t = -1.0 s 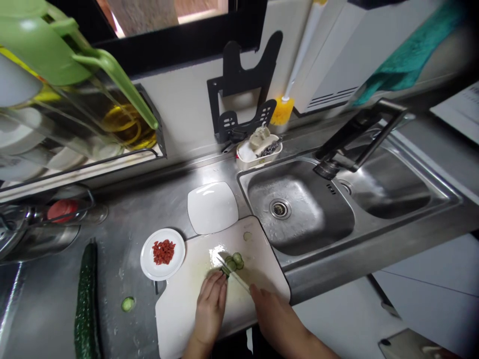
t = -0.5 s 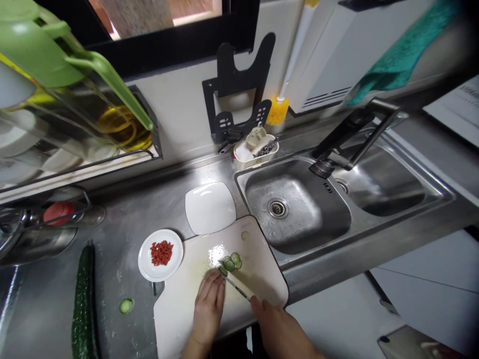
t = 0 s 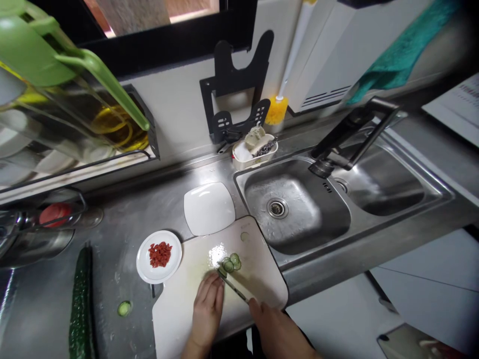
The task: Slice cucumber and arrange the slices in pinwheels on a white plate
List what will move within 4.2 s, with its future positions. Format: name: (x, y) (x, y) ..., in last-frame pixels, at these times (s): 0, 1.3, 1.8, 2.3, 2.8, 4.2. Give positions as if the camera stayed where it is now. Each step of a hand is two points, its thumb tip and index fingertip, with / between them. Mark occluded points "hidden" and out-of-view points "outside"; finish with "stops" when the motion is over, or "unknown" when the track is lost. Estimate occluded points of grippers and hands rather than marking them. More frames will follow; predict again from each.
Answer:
kitchen knife: (237, 291) (231, 281) (228, 279) (232, 276) (235, 286) (254, 290)
partly cut cucumber: (221, 273) (218, 275) (217, 275) (203, 288) (153, 307) (155, 330)
left hand: (222, 288)/(226, 280) (222, 287)/(226, 279) (222, 287)/(227, 279) (207, 303)/(208, 282) (159, 307)/(149, 292) (244, 289)/(247, 275)
right hand: (270, 316)/(254, 312) (259, 305)/(246, 302) (253, 301)/(242, 296) (260, 298)/(243, 289) (267, 303)/(250, 295) (283, 306)/(260, 292)

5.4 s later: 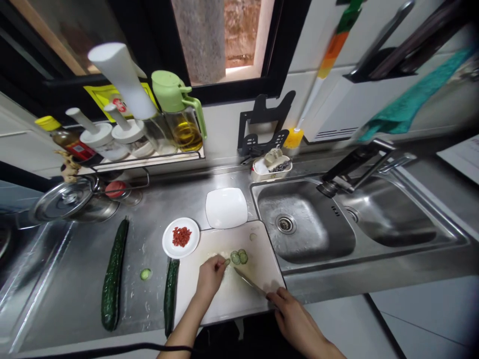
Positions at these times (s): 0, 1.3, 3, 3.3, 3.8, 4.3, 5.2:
kitchen knife: (253, 284) (232, 279) hidden (246, 289) (246, 287) (240, 279) (235, 275)
cucumber slice: (227, 262) (217, 264) hidden (196, 261) stops
cucumber slice: (235, 257) (235, 257) (235, 257) (235, 258) (234, 258) (221, 261) (219, 262)
left hand: (226, 263)/(227, 268) (212, 264)/(216, 267) (214, 260)/(215, 256) (234, 263)/(237, 259) (233, 263)/(237, 261) (216, 262)/(220, 263) (215, 262)/(220, 262)
right hand: (285, 310)/(268, 300) (253, 302)/(240, 288) unknown

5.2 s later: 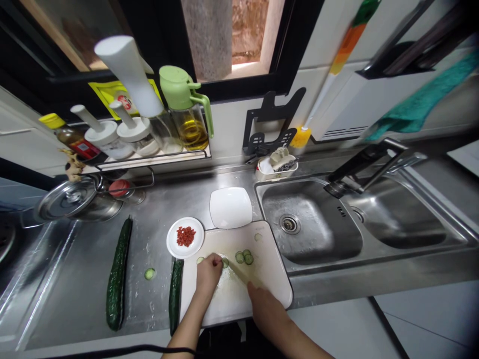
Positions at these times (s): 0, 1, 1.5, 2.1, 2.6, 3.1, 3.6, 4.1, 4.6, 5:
kitchen knife: (241, 276) (250, 286) (253, 288) (253, 287) (253, 288) (252, 286) (246, 280) (242, 277) (242, 278) (250, 284)
cucumber slice: (225, 262) (201, 261) stops
cucumber slice: (239, 257) (239, 257) (240, 258) (241, 258) (239, 258) (231, 261) (226, 262) (227, 262) (226, 262) (222, 262)
left hand: (220, 263)/(225, 263) (197, 265)/(199, 262) (238, 261)/(242, 256) (238, 261)/(242, 260) (238, 260)/(243, 258) (229, 261)/(231, 265) (222, 264)/(225, 267) stops
right hand: (263, 302)/(249, 285) (281, 314)/(263, 297) (280, 314)/(264, 299) (281, 314)/(264, 300) (282, 315)/(265, 301) (282, 314)/(265, 301) (271, 306)/(256, 289) (267, 304)/(253, 287) (263, 303)/(250, 287) (277, 313)/(262, 295)

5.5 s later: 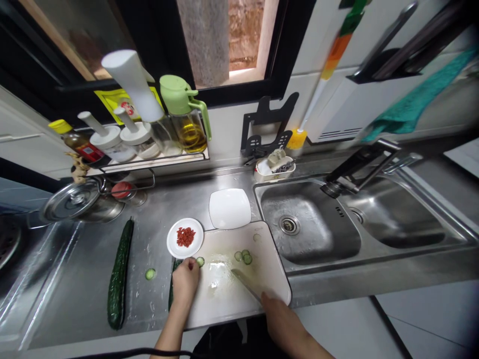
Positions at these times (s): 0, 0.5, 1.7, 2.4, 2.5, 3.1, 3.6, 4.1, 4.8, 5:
kitchen knife: (251, 285) (252, 286) (252, 282) (244, 276) (244, 276) (249, 281) (251, 280) stops
cucumber slice: (238, 255) (238, 255) (229, 261) (228, 262) (228, 262) (228, 261) (201, 261) stops
left hand: (196, 264)/(198, 265) (233, 259)/(234, 252) (226, 261)/(229, 264) (223, 262)/(227, 264) (223, 262)/(227, 264) (225, 261)/(228, 264) (200, 262)/(201, 264) (201, 263)/(202, 261) (245, 260)/(251, 257) (247, 260)/(251, 259)
right hand: (278, 312)/(264, 296) (278, 313)/(264, 297) (278, 310)/(263, 296) (268, 299)/(255, 284) (268, 299)/(255, 285) (273, 308)/(259, 291) (277, 308)/(263, 292) (277, 309)/(263, 293) (276, 309)/(263, 295) (275, 308)/(264, 297)

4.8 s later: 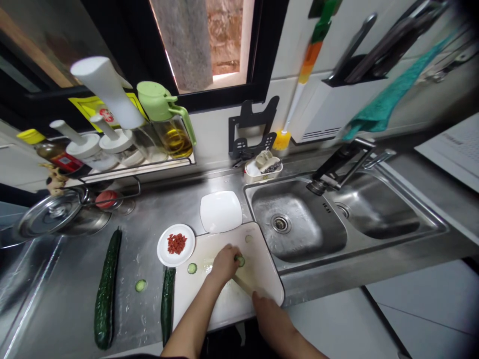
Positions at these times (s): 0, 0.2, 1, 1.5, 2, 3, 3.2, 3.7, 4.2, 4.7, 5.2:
kitchen knife: (244, 286) (244, 286) (241, 281) (237, 278) (238, 280) (244, 284) stops
cucumber slice: (238, 258) (238, 259) (222, 265) (221, 264) (221, 265) (193, 267) stops
left hand: (237, 262)/(243, 259) (239, 263)/(243, 261) (218, 265)/(220, 269) (216, 264)/(220, 268) (217, 265)/(220, 269) (189, 269)/(191, 269) (213, 262)/(215, 263) (237, 256)/(238, 256) (237, 257)/(240, 258) (239, 259)/(240, 257) (233, 258)/(236, 258)
right hand: (268, 309)/(256, 296) (268, 308)/(257, 298) (267, 306)/(253, 293) (260, 302)/(248, 289) (261, 307)/(249, 292) (270, 310)/(255, 294) stops

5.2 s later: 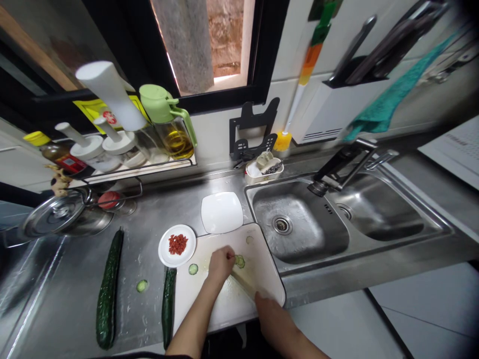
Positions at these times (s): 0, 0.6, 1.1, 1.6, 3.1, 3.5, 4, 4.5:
kitchen knife: (246, 287) (237, 277) (235, 276) hidden (243, 285) stops
cucumber slice: (232, 260) (219, 264) (219, 264) (220, 265) (193, 269) stops
left hand: (233, 259)/(237, 259) (215, 265)/(220, 266) (215, 265)/(219, 264) (215, 265)/(219, 265) (237, 259)/(239, 258) (238, 259)/(240, 259) (240, 260)/(240, 260) (232, 260)/(235, 259)
right hand: (271, 313)/(258, 297) (259, 302)/(248, 290) (256, 299)/(246, 289) unknown

